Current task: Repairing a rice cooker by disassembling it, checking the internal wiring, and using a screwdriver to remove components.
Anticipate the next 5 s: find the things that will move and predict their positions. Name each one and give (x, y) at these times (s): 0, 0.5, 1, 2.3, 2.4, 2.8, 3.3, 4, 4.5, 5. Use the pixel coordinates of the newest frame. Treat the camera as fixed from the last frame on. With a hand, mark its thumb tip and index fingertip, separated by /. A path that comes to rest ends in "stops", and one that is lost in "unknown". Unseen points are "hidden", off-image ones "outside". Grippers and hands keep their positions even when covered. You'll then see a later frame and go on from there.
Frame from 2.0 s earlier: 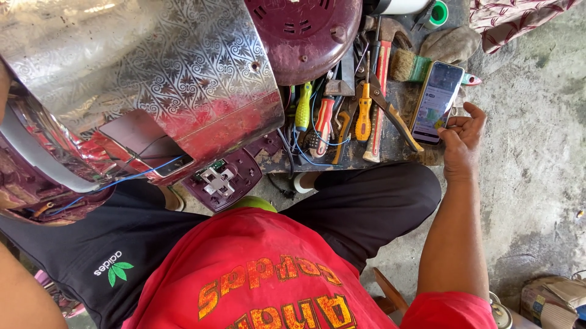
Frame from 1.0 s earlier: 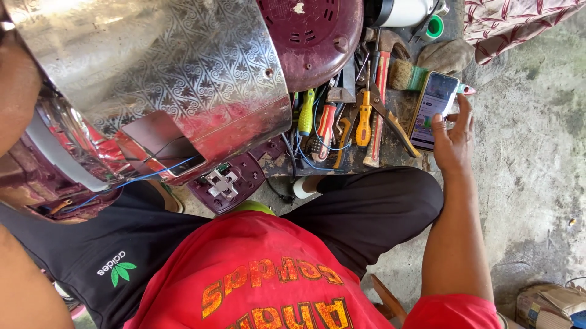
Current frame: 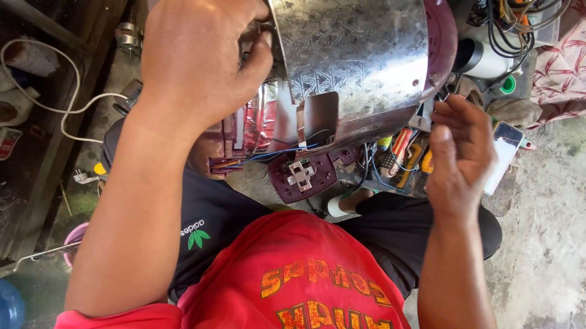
rice cooker with patterned steel shell: (330, 73) (327, 73) (328, 67) (314, 70) (312, 71) (307, 73) (307, 74) (307, 53) (318, 57) (313, 70)
left hand: (259, 40)/(262, 27) (253, 36)/(249, 33) (227, 51)/(238, 47) (254, 94)/(254, 93) (251, 102)/(246, 101) (247, 124)/(240, 122) (251, 128)/(247, 123) (261, 129)/(270, 94) (276, 124)/(277, 95) (276, 119)/(276, 104)
right hand: (437, 130)/(451, 100) (427, 107)/(423, 114) (432, 115)/(428, 118) (432, 119)/(424, 124) (431, 117)/(424, 124) (429, 117)/(423, 123) (429, 117)/(419, 122) (478, 152)/(481, 144) (423, 174)/(427, 167) (413, 164)/(419, 157)

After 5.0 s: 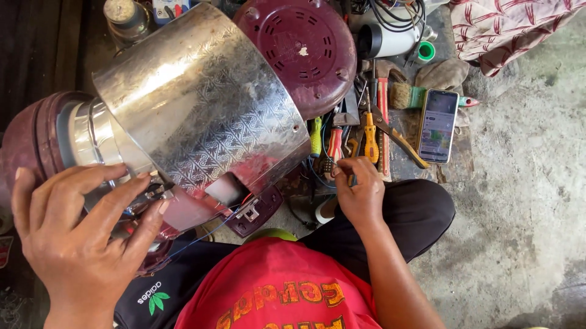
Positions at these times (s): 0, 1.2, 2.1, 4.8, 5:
rice cooker with patterned steel shell: (174, 137) (168, 145) (169, 135) hidden (160, 176)
yellow-green screwdriver: (316, 137) (335, 120) (383, 107) (381, 100) hidden
left hand: (150, 196)/(143, 185) (145, 240)/(131, 213) (148, 222)/(134, 201) unknown
right hand: (338, 172)/(339, 165) (336, 138)/(332, 123) (387, 110)/(400, 94) (322, 111)/(337, 68) (337, 89)/(342, 60)

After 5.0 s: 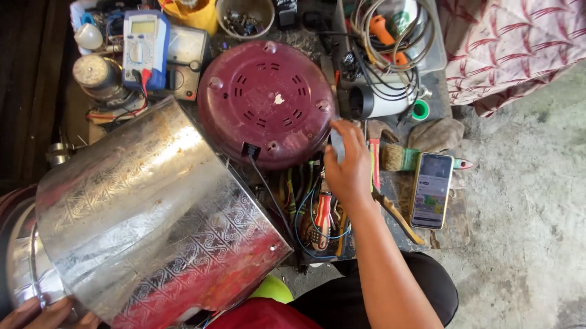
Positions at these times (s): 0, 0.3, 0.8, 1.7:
left hand: (85, 309)/(75, 302) (112, 320)/(104, 303) (122, 328)/(101, 300) outside/(92, 310)
right hand: (326, 149)/(331, 120) (332, 106)/(338, 99) (316, 60)/(325, 76) (316, 159)/(286, 115)

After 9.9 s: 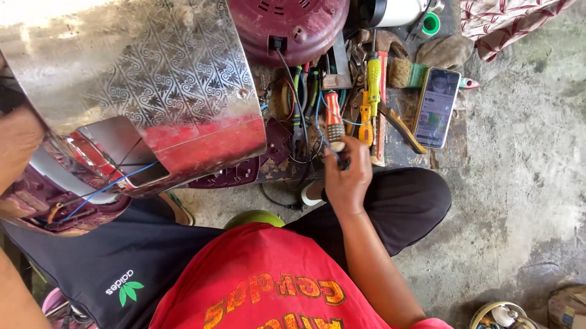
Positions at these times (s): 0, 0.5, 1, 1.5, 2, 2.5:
rice cooker with patterned steel shell: hidden (130, 87) (132, 91) (140, 95) (132, 91) (134, 95)
loose blue wire: (322, 133) (311, 135) stops
right hand: (328, 148)/(341, 137) (326, 140)/(327, 126) (338, 61)/(338, 49) (348, 57)/(336, 39) (324, 57)/(337, 59) (358, 46)/(358, 50)

